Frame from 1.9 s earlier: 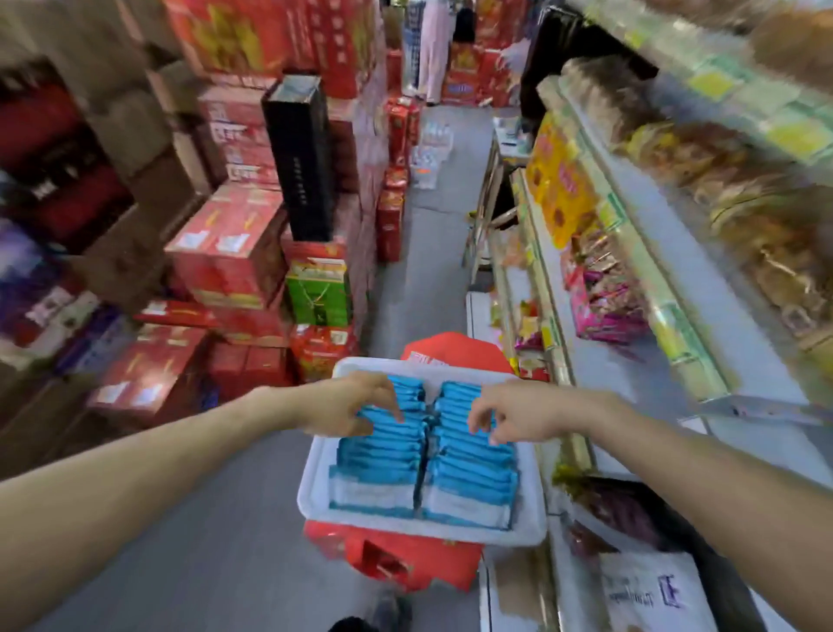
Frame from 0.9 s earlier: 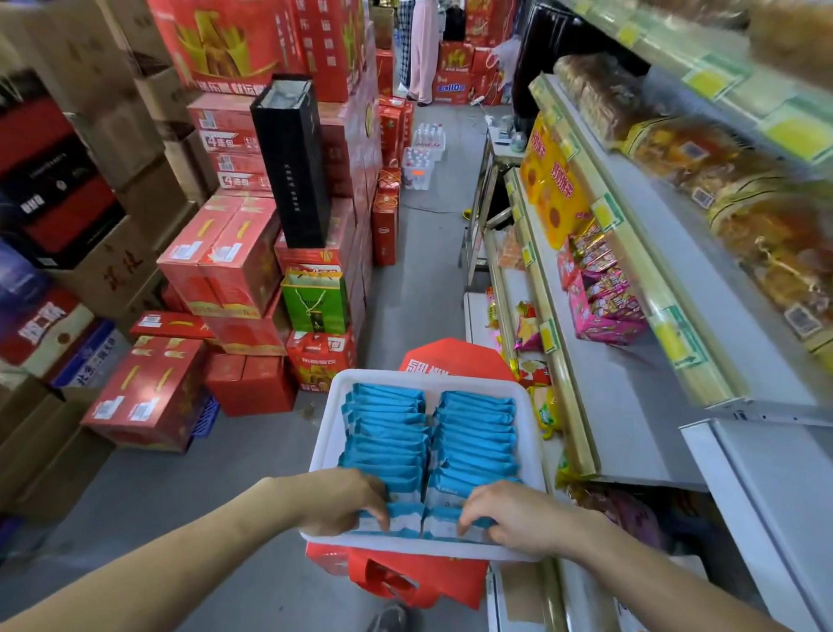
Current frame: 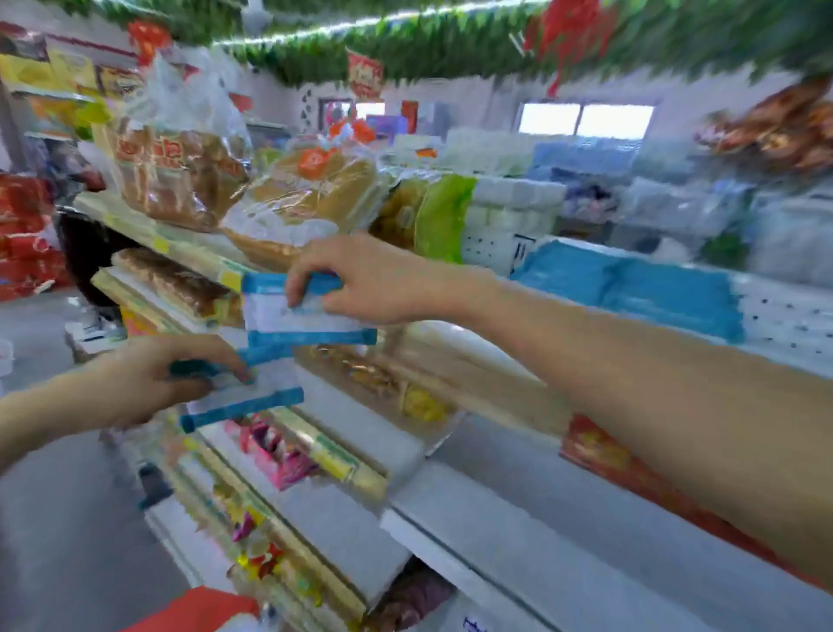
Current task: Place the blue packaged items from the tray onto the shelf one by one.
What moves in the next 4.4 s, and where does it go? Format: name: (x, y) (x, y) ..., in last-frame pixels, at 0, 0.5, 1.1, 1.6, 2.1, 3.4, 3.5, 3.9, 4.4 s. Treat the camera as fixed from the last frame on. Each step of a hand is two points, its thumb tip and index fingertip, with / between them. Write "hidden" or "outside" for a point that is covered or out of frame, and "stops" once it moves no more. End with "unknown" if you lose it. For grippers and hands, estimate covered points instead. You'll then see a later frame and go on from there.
blue and white wipes packet: (242, 388) (407, 281) (498, 266) (519, 293) (540, 311) hidden hidden hidden hidden
blue and white wipes packet: (307, 310) (667, 308) (671, 334) (668, 343) (665, 359) stops
left hand: (209, 384)/(242, 375) (400, 267)/(416, 266) (478, 254)/(510, 252) (499, 276)/(533, 279) (522, 297)/(560, 295) outside outside outside outside
right hand: (334, 302)/(303, 303) (692, 300)/(653, 293) (694, 358)/(644, 328) (699, 356)/(650, 333) (721, 333)/(680, 308) (260, 625)/outside outside outside outside

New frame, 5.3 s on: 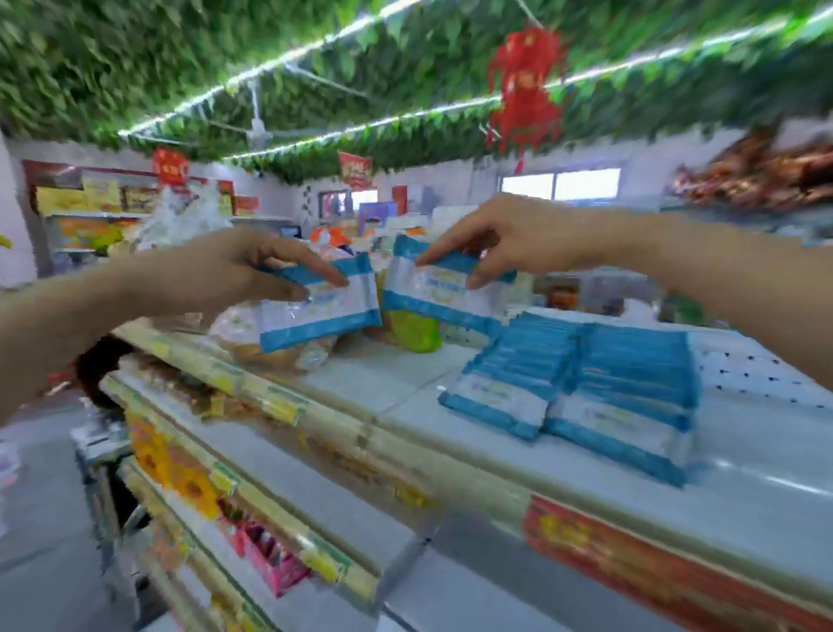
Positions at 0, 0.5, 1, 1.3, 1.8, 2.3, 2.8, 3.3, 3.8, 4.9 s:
blue and white wipes packet: (319, 304) (610, 302) (676, 298) (759, 310) (771, 367) (780, 371) hidden hidden hidden hidden
blue and white wipes packet: (446, 287) (778, 353) (767, 366) (772, 366) hidden hidden hidden hidden hidden hidden
blue and white wipes packet: hidden hidden hidden hidden hidden hidden outside outside outside (311, 326)
blue and white wipes packet: hidden hidden hidden hidden hidden hidden outside outside outside (445, 302)
left hand: (314, 292)/(341, 283) (582, 295)/(624, 288) (646, 290)/(690, 281) (727, 302)/(780, 296) (737, 363)/(784, 362) (508, 322)/(546, 314) outside outside outside (290, 313)/(346, 306)
right hand: (470, 288)/(425, 261) (792, 348)/(731, 334) (786, 370)/(733, 360) outside/(812, 332) outside (612, 320)/(578, 313) (208, 612)/outside outside outside (465, 304)/(428, 298)

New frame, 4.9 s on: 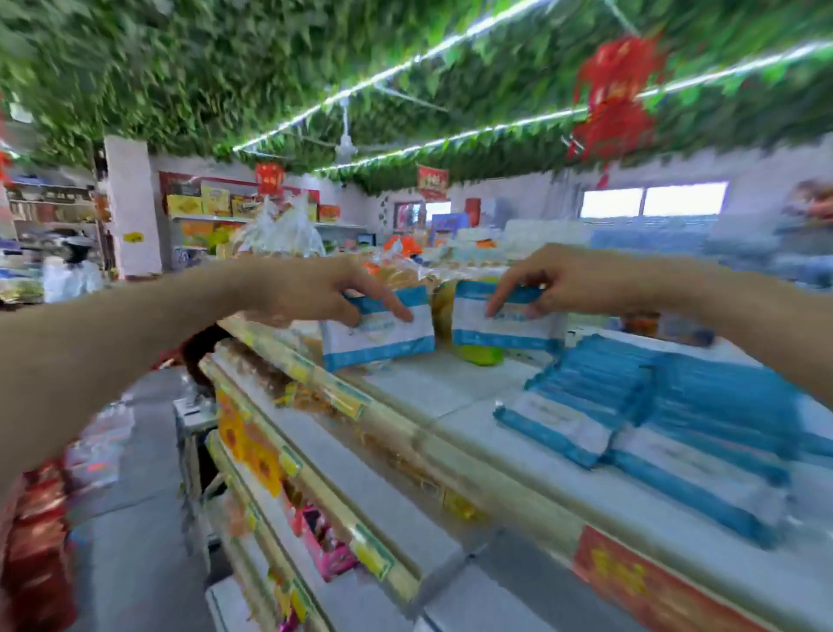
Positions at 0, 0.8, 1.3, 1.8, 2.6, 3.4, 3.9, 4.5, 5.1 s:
blue and white wipes packet: (377, 328) (740, 350) outside outside hidden hidden hidden hidden hidden
blue and white wipes packet: (508, 317) outside outside hidden hidden hidden hidden hidden hidden
blue and white wipes packet: hidden hidden hidden hidden hidden outside outside outside (276, 372)
blue and white wipes packet: hidden hidden hidden hidden hidden outside outside outside (376, 355)
left hand: (360, 315)/(410, 313) (707, 336)/(779, 340) outside outside (415, 381)/(441, 371) outside outside outside (254, 363)/(300, 371)
right hand: (527, 320)/(490, 311) outside outside outside (496, 380)/(470, 373) outside outside outside (396, 342)/(357, 361)

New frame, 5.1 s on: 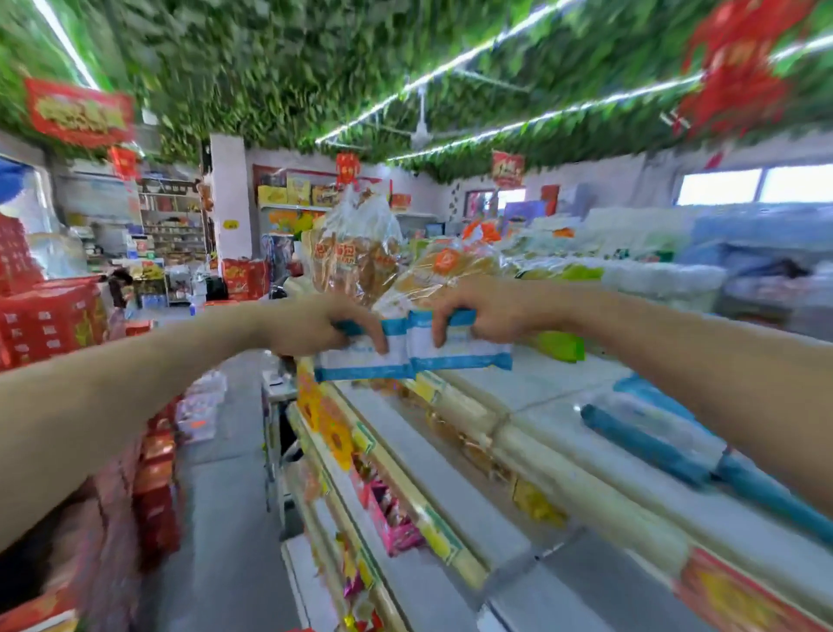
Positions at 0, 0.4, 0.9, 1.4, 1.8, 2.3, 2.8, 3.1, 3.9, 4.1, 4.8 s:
blue and white wipes packet: (363, 349) (647, 309) outside outside outside outside stops
blue and white wipes packet: (459, 340) outside outside outside hidden hidden hidden hidden hidden hidden hidden
left hand: (343, 340)/(385, 351) (612, 297)/(665, 312) (812, 313)/outside outside outside (790, 372)/outside (330, 431)/(363, 421) outside outside outside outside
right hand: (480, 328)/(439, 345) outside outside outside outside outside (433, 428)/(404, 428) outside outside outside outside

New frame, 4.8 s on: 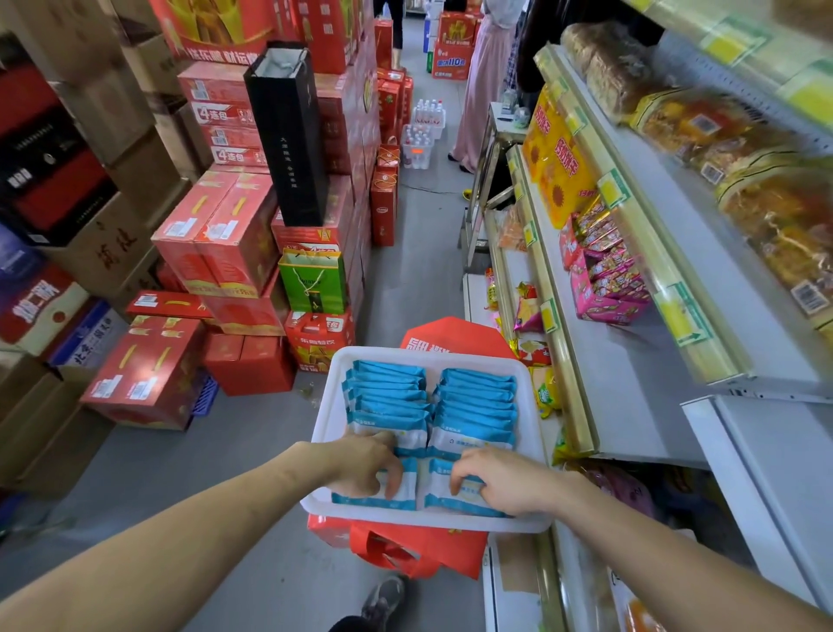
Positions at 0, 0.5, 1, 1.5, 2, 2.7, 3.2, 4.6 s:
blue and white wipes packet: (375, 482) (399, 375) outside hidden hidden hidden hidden hidden
blue and white wipes packet: (466, 489) (491, 367) outside hidden hidden hidden hidden hidden
left hand: (370, 483)/(393, 492) (394, 370)/(415, 375) outside unknown
right hand: (489, 484)/(456, 491) (532, 358)/(482, 367) outside unknown

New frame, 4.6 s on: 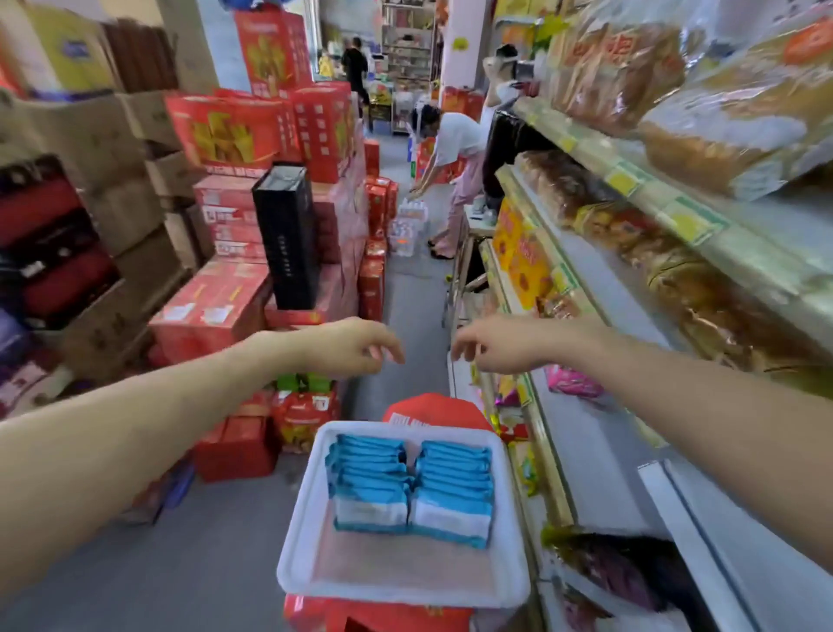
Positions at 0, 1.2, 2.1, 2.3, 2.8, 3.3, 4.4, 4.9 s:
blue and white wipes packet: (371, 512) (369, 519) (710, 125) outside outside hidden hidden hidden
blue and white wipes packet: (450, 520) (443, 531) outside outside hidden hidden hidden hidden
left hand: (367, 368)/(395, 366) (352, 513)/(385, 522) (671, 121)/(728, 143) outside unknown
right hand: (481, 357)/(457, 356) (465, 528)/(435, 529) outside outside unknown

